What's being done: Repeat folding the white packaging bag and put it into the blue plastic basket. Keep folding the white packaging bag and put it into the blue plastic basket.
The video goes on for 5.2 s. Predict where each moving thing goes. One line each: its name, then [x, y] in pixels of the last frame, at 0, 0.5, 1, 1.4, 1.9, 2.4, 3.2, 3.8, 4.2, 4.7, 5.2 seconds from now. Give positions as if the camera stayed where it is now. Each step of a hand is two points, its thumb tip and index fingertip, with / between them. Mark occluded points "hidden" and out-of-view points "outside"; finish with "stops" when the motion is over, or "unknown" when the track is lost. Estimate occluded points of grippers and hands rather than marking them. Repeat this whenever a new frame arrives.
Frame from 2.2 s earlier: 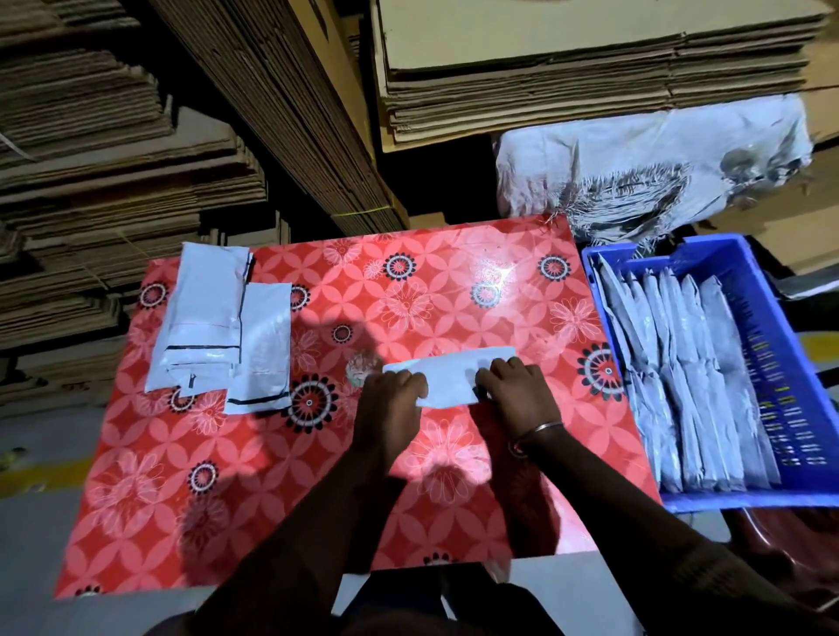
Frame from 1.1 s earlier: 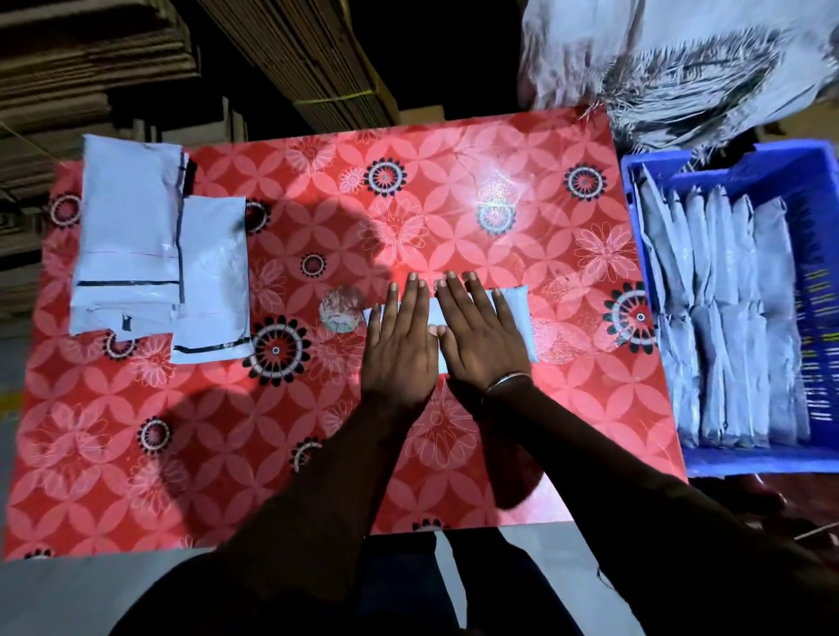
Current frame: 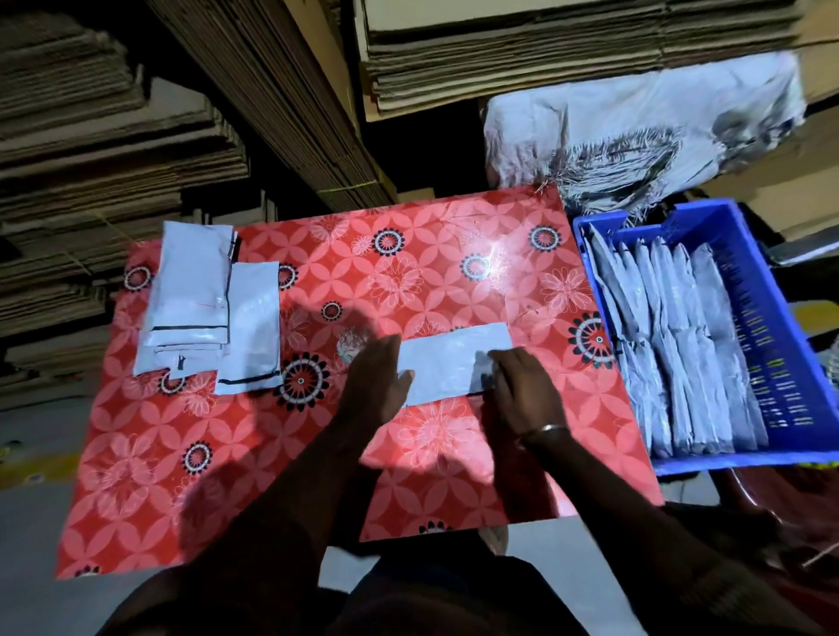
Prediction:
white packaging bag: [448, 365] [465, 372] [629, 300] [628, 278] [615, 278] [626, 272] stops
white packaging bag: [252, 328] [252, 328] [252, 328] [252, 328] [252, 328] [252, 328] [259, 330] [282, 327] [398, 350] [438, 361] [441, 366]
left hand: [406, 374]/[391, 340] [441, 369]/[434, 360] [620, 331]/[615, 318] [638, 307]/[634, 288] [628, 295]/[623, 278] [555, 331]/[543, 313] [267, 387]/[253, 369] [290, 393]/[266, 363] [374, 398]/[367, 376] [428, 381]/[422, 347] [429, 381]/[422, 348]
right hand: [495, 369]/[492, 357] [482, 380]/[485, 365] [642, 300]/[638, 286] [645, 268]/[637, 262] [633, 264]/[622, 260] [604, 258]/[580, 261] [273, 319]/[269, 301] [309, 327]/[299, 311] [429, 373]/[429, 341] [448, 383]/[442, 351] [443, 380]/[438, 348]

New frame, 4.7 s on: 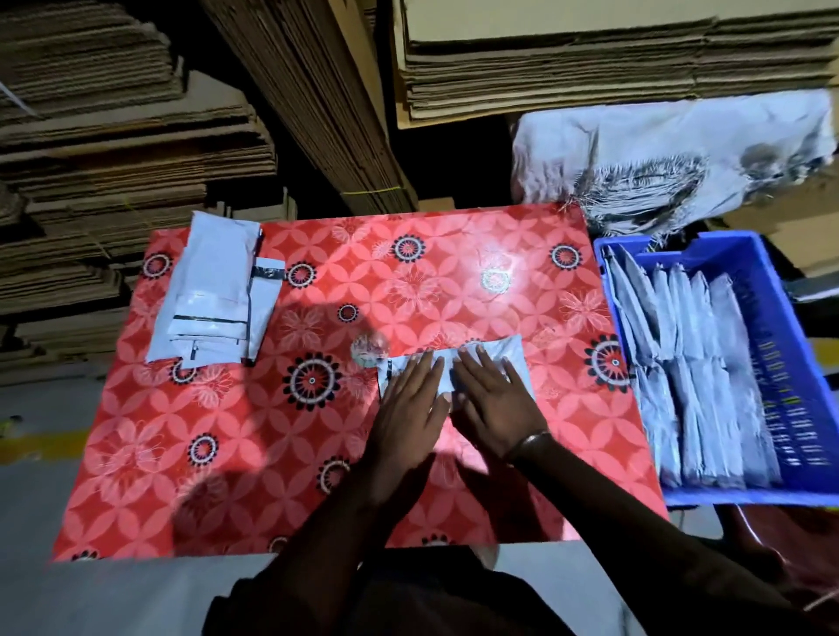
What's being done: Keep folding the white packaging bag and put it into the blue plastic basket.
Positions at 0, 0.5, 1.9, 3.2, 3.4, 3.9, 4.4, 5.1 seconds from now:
white packaging bag: [452, 372] [454, 374] [453, 362] [454, 369] [460, 372] [471, 373] [464, 383] [686, 319]
left hand: [443, 392]/[439, 357] [443, 392]/[437, 358] [402, 386]/[418, 372] [433, 376]/[426, 347] [407, 395]/[396, 355] [418, 391]/[399, 355] [444, 389]/[441, 368] [656, 376]/[657, 344]
right hand: [463, 395]/[458, 363] [456, 392]/[452, 358] [496, 365]/[501, 351] [468, 379]/[476, 342] [508, 378]/[524, 342] [492, 398]/[489, 382] [481, 391]/[485, 403] [651, 327]/[660, 311]

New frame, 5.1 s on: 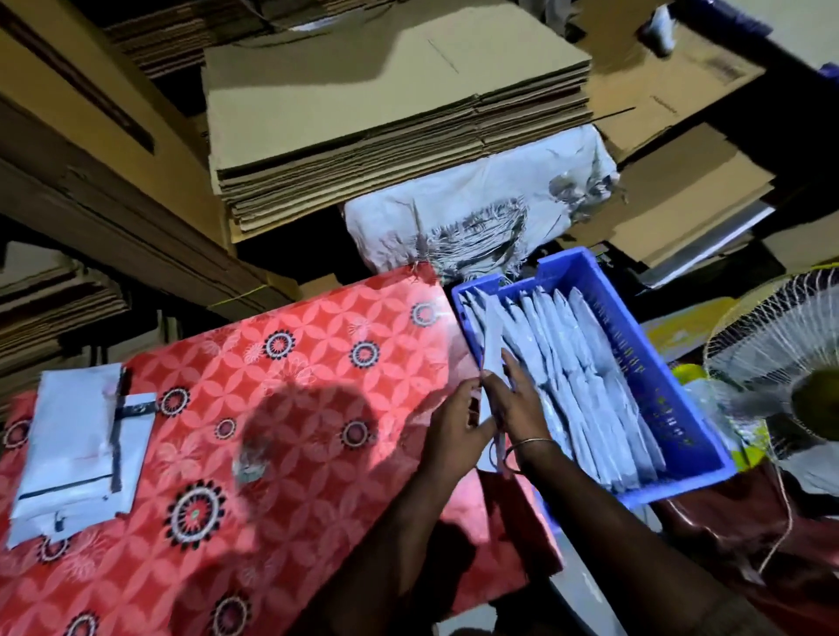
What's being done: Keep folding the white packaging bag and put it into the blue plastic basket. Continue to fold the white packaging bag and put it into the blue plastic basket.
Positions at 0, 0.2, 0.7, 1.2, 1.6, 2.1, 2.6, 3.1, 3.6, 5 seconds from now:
white packaging bag: [493, 367] [538, 338] [510, 338] [507, 339] [521, 319] [553, 328] stops
white packaging bag: [72, 439] [72, 439] [72, 439] [72, 439] [72, 439] [72, 439] [72, 439] [87, 440] [158, 403] [325, 458]
left hand: [496, 421]/[492, 389] [566, 396]/[562, 362] [537, 358]/[516, 332] [524, 354]/[498, 336] [476, 400]/[448, 383] [352, 472]/[334, 451] [116, 551]/[109, 533] [54, 516]/[62, 500] [107, 485]/[114, 466] [307, 440]/[280, 411]
right hand: [483, 374]/[493, 354] [542, 336]/[550, 319] [523, 322]/[523, 314] [525, 320]/[522, 320] [523, 311]/[514, 316] [377, 380]/[379, 394] [112, 490]/[136, 478] [46, 388]/[89, 360] [168, 361]/[191, 344] [316, 437]/[318, 401]

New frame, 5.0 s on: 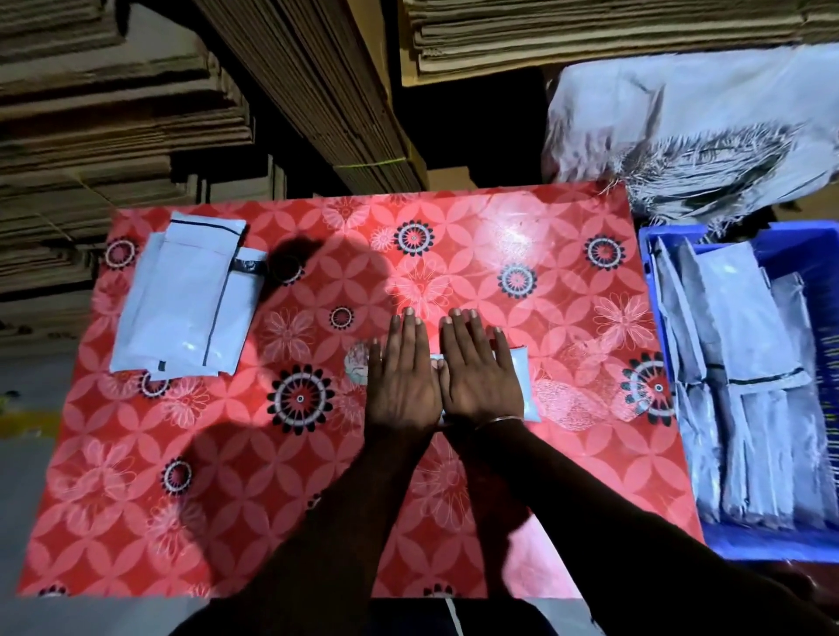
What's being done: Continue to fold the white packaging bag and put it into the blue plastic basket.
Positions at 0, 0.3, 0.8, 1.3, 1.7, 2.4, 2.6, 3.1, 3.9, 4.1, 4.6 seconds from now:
white packaging bag: [443, 386] [444, 385] [445, 385] [445, 388] [447, 389] [454, 372] [459, 386] stops
left hand: [434, 362]/[411, 321] [433, 362]/[410, 319] [437, 364]/[411, 322] [427, 367]/[413, 328] [404, 376]/[398, 345] [389, 385]/[396, 378] [412, 436]/[416, 422] [448, 365]/[423, 320] [437, 365]/[420, 322] stops
right hand: [446, 363]/[454, 322] [445, 363]/[455, 323] [444, 362]/[455, 323] [454, 368]/[465, 328] [496, 372]/[497, 339] [511, 394]/[521, 386] [510, 436]/[512, 427] [463, 367]/[475, 325] [469, 365]/[479, 325] stops

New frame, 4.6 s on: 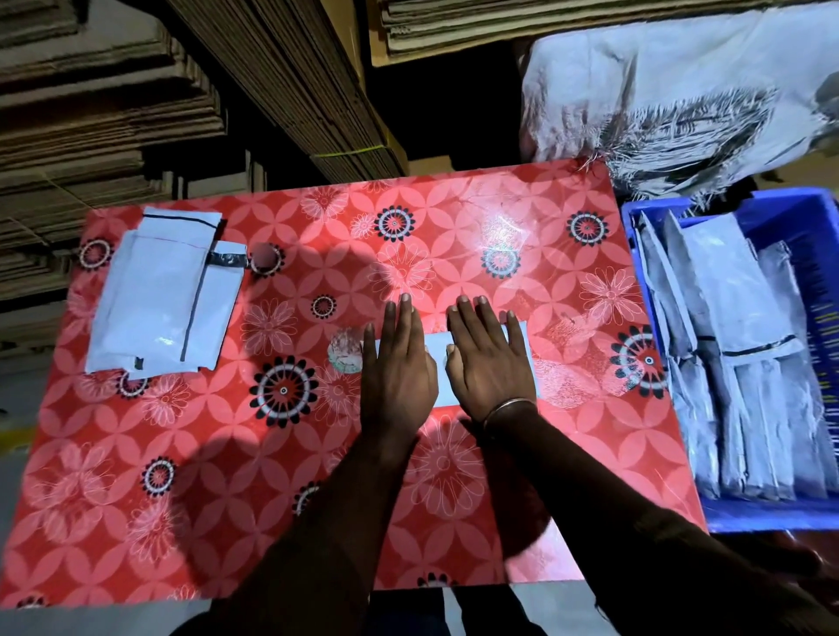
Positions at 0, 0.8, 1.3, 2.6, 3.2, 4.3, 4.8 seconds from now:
white packaging bag: [738, 288] [738, 288] [738, 288] [738, 288] [734, 267] [740, 254] [751, 256]
white packaging bag: [443, 367] [441, 368] [434, 372] [770, 272] [709, 274] [703, 266] [714, 264]
left hand: [420, 350]/[406, 307] [412, 349]/[404, 311] [370, 357]/[367, 328] [793, 314]/[774, 298] [719, 291]/[707, 283] [702, 285]/[685, 250] [705, 295]/[689, 264]
right hand: [458, 346]/[460, 308] [468, 346]/[476, 308] [496, 353]/[518, 316] [767, 294]/[765, 274] [724, 281]/[738, 277] [744, 273]/[716, 258] [748, 283]/[720, 269]

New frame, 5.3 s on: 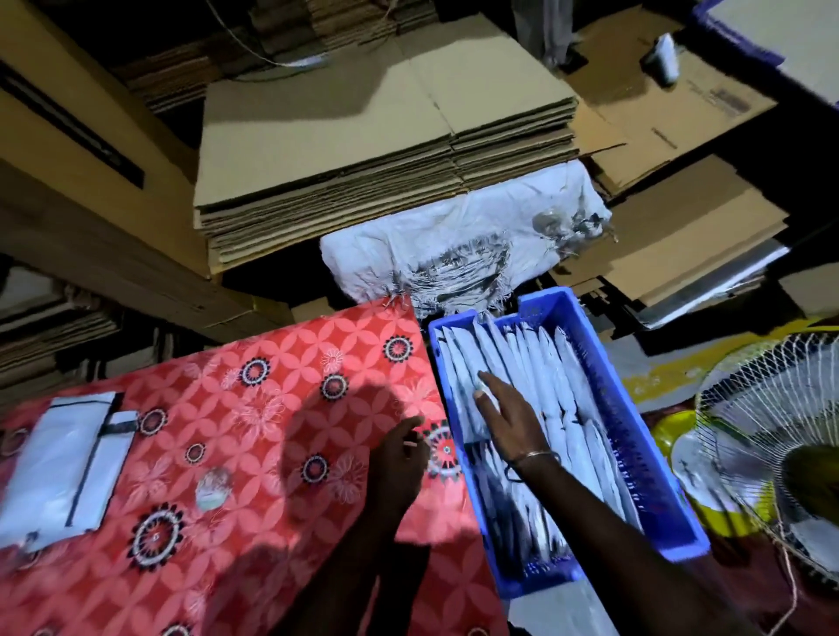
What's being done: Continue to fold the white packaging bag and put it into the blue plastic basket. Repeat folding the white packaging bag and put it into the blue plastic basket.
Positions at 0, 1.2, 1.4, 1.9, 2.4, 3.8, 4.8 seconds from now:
white packaging bag: [55, 466] [96, 458] [105, 459] [133, 449] [289, 498] [321, 509] [321, 502]
left hand: [424, 442]/[428, 424] outside outside/[6, 548] [30, 549]/[26, 529] [196, 569]/[203, 552] [257, 494]/[241, 468] [252, 520]/[249, 483]
right hand: [477, 397]/[479, 378] [45, 476]/[62, 448] [41, 429]/[81, 394] [98, 423]/[116, 414] [283, 524]/[303, 508] [275, 485]/[278, 449] [327, 485]/[338, 447]

